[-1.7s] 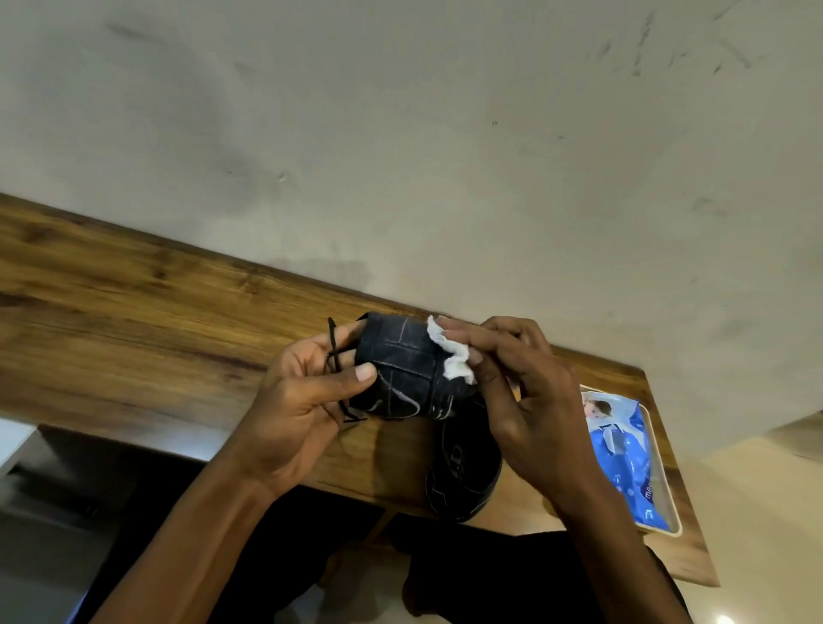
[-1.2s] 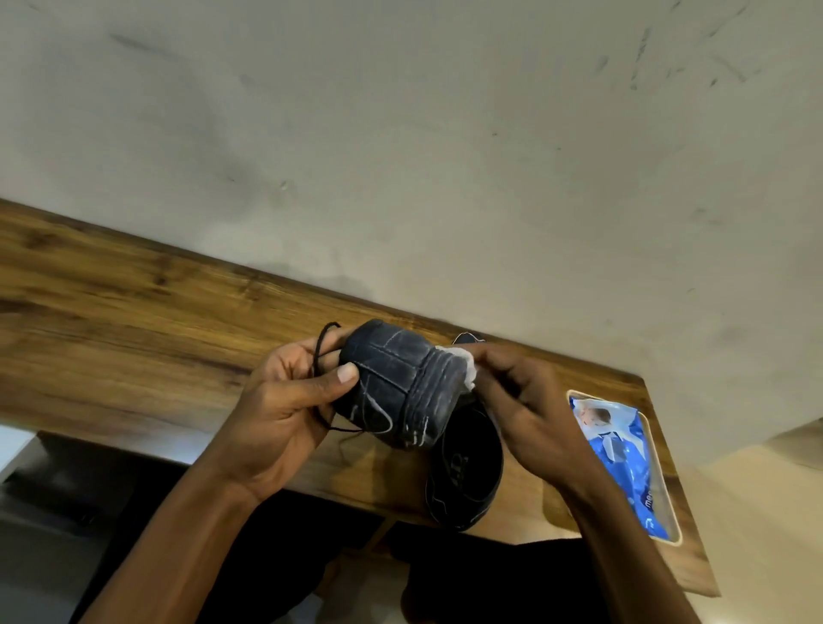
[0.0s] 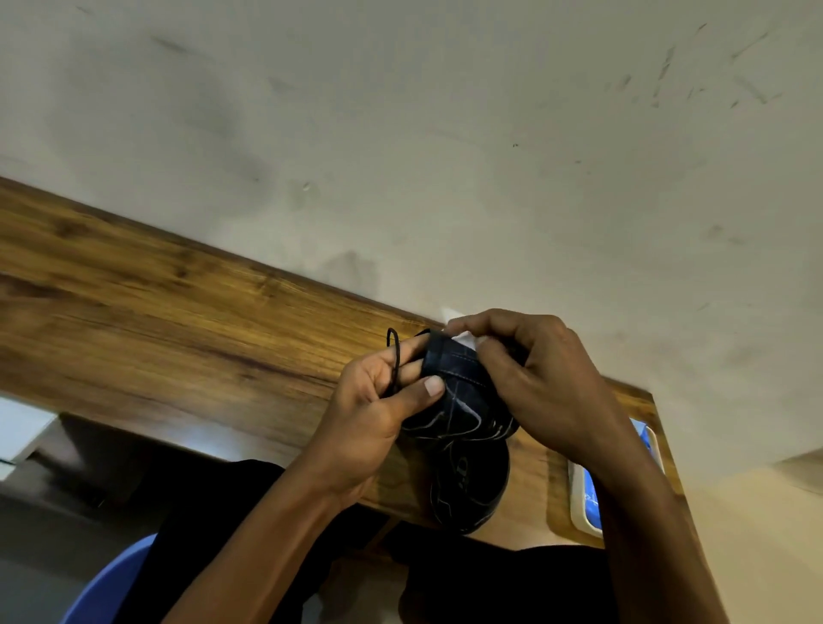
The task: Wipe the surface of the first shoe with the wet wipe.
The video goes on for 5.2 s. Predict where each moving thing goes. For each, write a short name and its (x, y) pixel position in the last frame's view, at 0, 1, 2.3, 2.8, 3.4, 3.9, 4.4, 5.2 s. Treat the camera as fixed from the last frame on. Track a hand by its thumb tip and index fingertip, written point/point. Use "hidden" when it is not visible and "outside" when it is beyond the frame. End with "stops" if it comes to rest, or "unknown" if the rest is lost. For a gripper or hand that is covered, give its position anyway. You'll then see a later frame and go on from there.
black lace-up shoe: (457, 392) (449, 337) (408, 356) (389, 340) (375, 354) (382, 367) (390, 348) (372, 355)
white wet wipe: (460, 333) (440, 306) (473, 284) (423, 320) (431, 331) (438, 338) (403, 350) (406, 380)
left hand: (441, 381)/(449, 332) (400, 345)/(433, 318) (384, 323)/(386, 328) (387, 312)/(422, 323) (334, 303)/(365, 308) (337, 306)/(351, 328) (365, 303)/(400, 317) (334, 301)/(364, 303)
right hand: (483, 332)/(447, 332) (459, 348)/(425, 327) (465, 323)/(463, 283) (414, 368)/(403, 328) (429, 351)/(434, 327) (429, 363)/(429, 352) (388, 386)/(385, 372) (393, 398)/(396, 393)

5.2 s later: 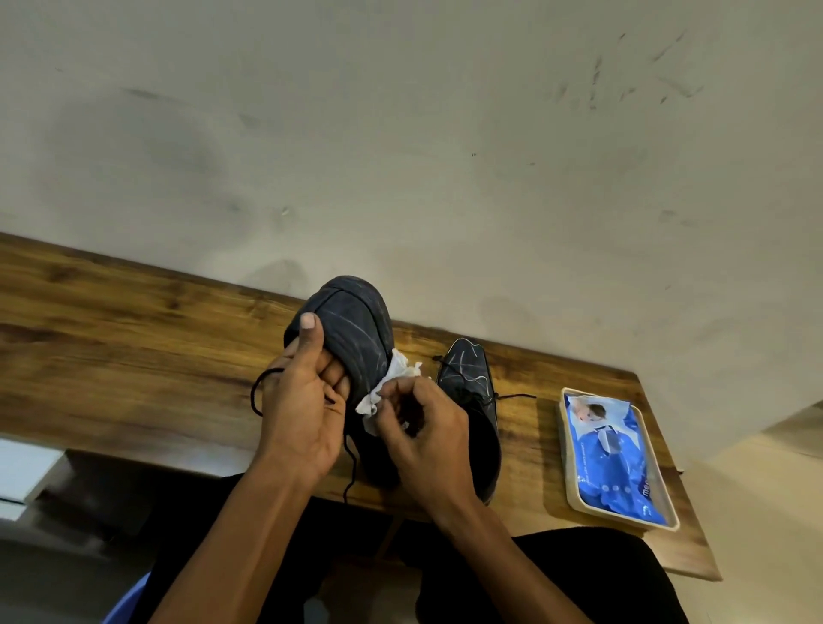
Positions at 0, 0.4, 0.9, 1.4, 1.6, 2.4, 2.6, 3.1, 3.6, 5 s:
black lace-up shoe: (354, 360) (343, 360) (333, 364) (332, 357) (335, 369) (324, 369) (322, 380) (338, 372) (327, 382) (322, 432)
white wet wipe: (390, 381) (383, 349) (384, 389) (368, 324) (395, 383) (370, 353) (342, 326) (373, 327) (389, 400) (335, 378)
left hand: (314, 314)/(342, 313) (293, 311)/(324, 309) (329, 334)/(334, 353) (331, 343)/(334, 362) (321, 341)/(327, 344) (324, 349)/(328, 353) (312, 337)/(340, 344) (317, 336)/(344, 351) (281, 341)/(291, 368) (319, 394)/(327, 414)
right hand: (379, 400)/(381, 394) (380, 367)/(378, 364) (378, 396)/(375, 390) (370, 332)/(365, 319) (392, 391)/(390, 385) (368, 366)/(362, 356) (337, 347)/(331, 334) (371, 343)/(363, 329) (390, 402)/(384, 399) (365, 433)/(350, 381)

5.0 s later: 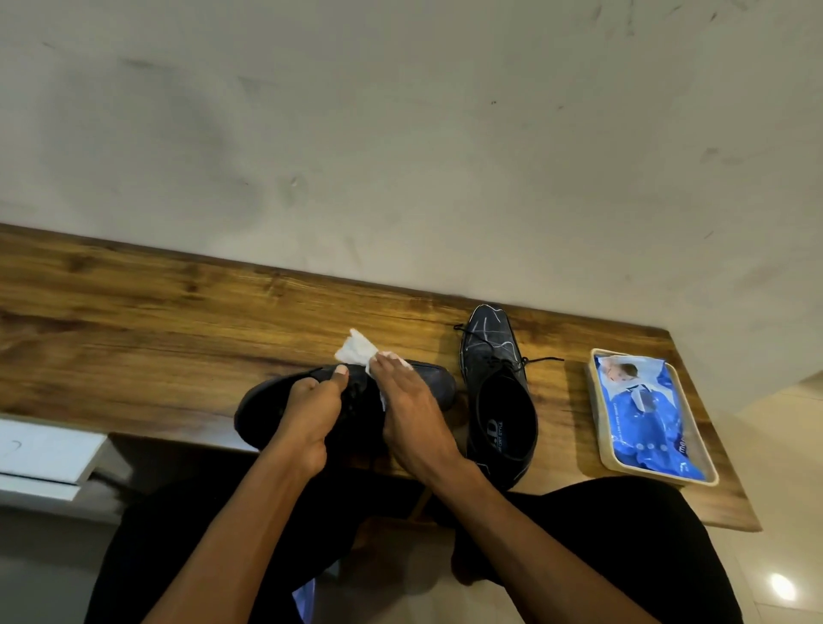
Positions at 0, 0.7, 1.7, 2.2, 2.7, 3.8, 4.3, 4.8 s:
black lace-up shoe: (354, 405) (359, 371) (351, 347) (354, 328) (344, 332) (383, 323) (381, 334) (380, 344)
white wet wipe: (361, 351) (406, 310) (328, 308) (445, 271) (429, 281) (430, 311) (428, 249) (439, 257)
left hand: (348, 367)/(356, 387) (337, 344)/(356, 350) (385, 360)/(395, 349) (375, 332)/(369, 383) (362, 326)/(351, 378) (355, 309)/(396, 308) (379, 313)/(418, 320) (379, 304)/(393, 331)
right hand: (396, 404)/(377, 353) (431, 374)/(415, 317) (361, 341)/(347, 310) (458, 318)/(457, 283) (469, 336)/(442, 281) (430, 350)/(426, 311) (419, 308)/(431, 257) (418, 310)/(434, 256)

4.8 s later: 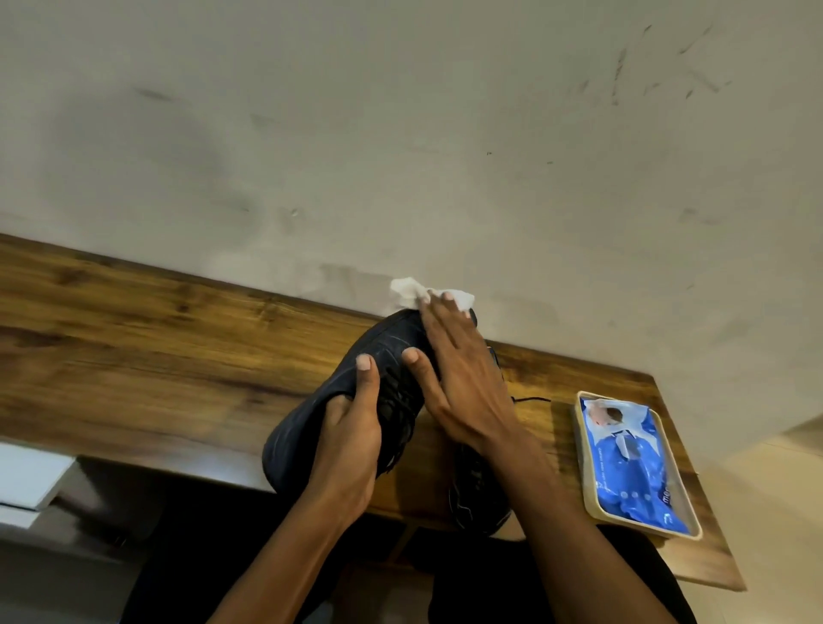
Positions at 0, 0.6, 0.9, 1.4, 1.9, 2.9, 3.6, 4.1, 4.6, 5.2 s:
black lace-up shoe: (366, 380) (364, 355) (381, 366) (371, 352) (382, 360) (378, 396) (378, 401) (367, 404) (365, 393) (378, 397)
white wet wipe: (430, 296) (423, 342) (446, 264) (411, 379) (415, 339) (402, 371) (414, 424) (404, 423) (414, 392) (410, 438)
left hand: (368, 341)/(380, 366) (314, 342)/(365, 343) (329, 357)/(382, 354) (318, 352)/(368, 347) (339, 358)/(388, 357) (345, 389)/(384, 390) (404, 394)/(416, 411) (391, 427)/(380, 441) (392, 434)/(390, 431) (391, 434)/(388, 441)
right hand: (406, 347)/(425, 294) (365, 393)/(410, 338) (414, 316)/(458, 267) (354, 448)/(394, 377) (374, 415)/(416, 348) (413, 394)/(406, 382) (408, 449)/(402, 454) (390, 439)/(371, 438) (403, 388)/(380, 412) (393, 467)/(383, 467)

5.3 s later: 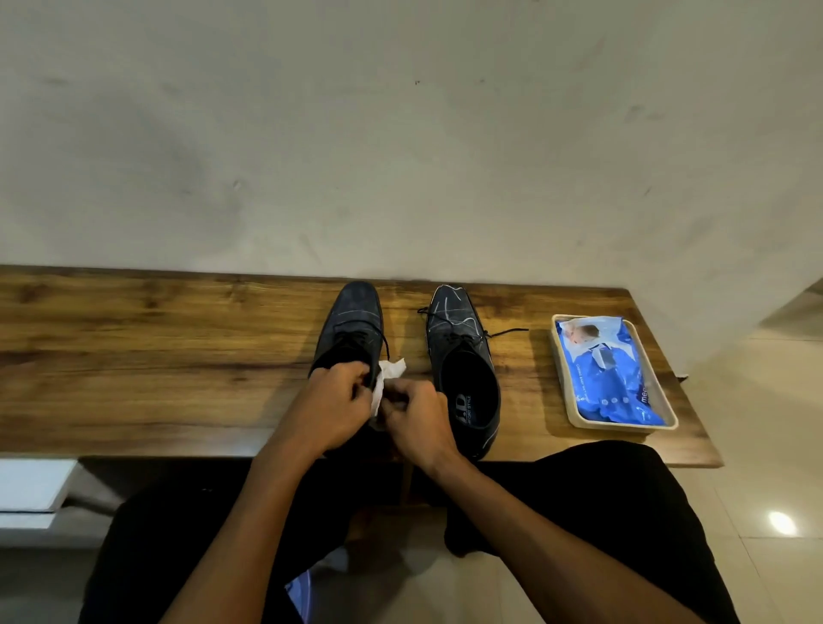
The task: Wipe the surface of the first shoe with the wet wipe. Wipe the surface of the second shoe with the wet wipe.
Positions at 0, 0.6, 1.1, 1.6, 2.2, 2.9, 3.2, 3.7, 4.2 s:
black lace-up shoe: (348, 350) (343, 349) (343, 350) (337, 329) (338, 324) (348, 336) (344, 347) stops
white wet wipe: (386, 378) (367, 387) (364, 404) (359, 365) (356, 358) (366, 395) (405, 355) (443, 359) (494, 327)
left hand: (366, 388)/(373, 392) (332, 405)/(343, 410) (335, 397)/(350, 393) (319, 340)/(327, 328) (329, 339)/(340, 330) (346, 361)/(357, 350) (340, 386)/(350, 386) (347, 394)/(351, 394) (499, 373)/(487, 377)
right hand: (383, 401)/(371, 397) (366, 390)/(359, 390) (362, 407)/(354, 406) (373, 378)/(364, 354) (376, 363)/(367, 348) (370, 394)/(365, 388) (404, 354)/(407, 343) (448, 348)/(446, 344) (499, 320)/(495, 314)

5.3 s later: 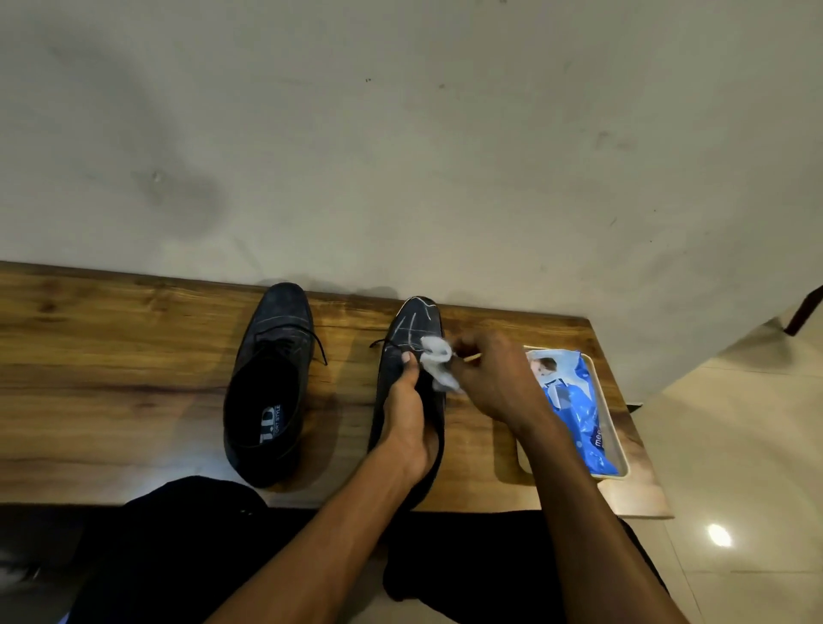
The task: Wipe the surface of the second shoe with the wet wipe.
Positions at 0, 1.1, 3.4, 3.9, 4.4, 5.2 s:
black lace-up shoe: (409, 386) (324, 362) hidden hidden (307, 377) (340, 375)
white wet wipe: (438, 362) (398, 281) hidden hidden (385, 277) (462, 351)
left hand: (412, 350)/(447, 357) (389, 342)/(407, 330) unknown
right hand: (444, 351)/(437, 350) (421, 325)/(415, 279) unknown

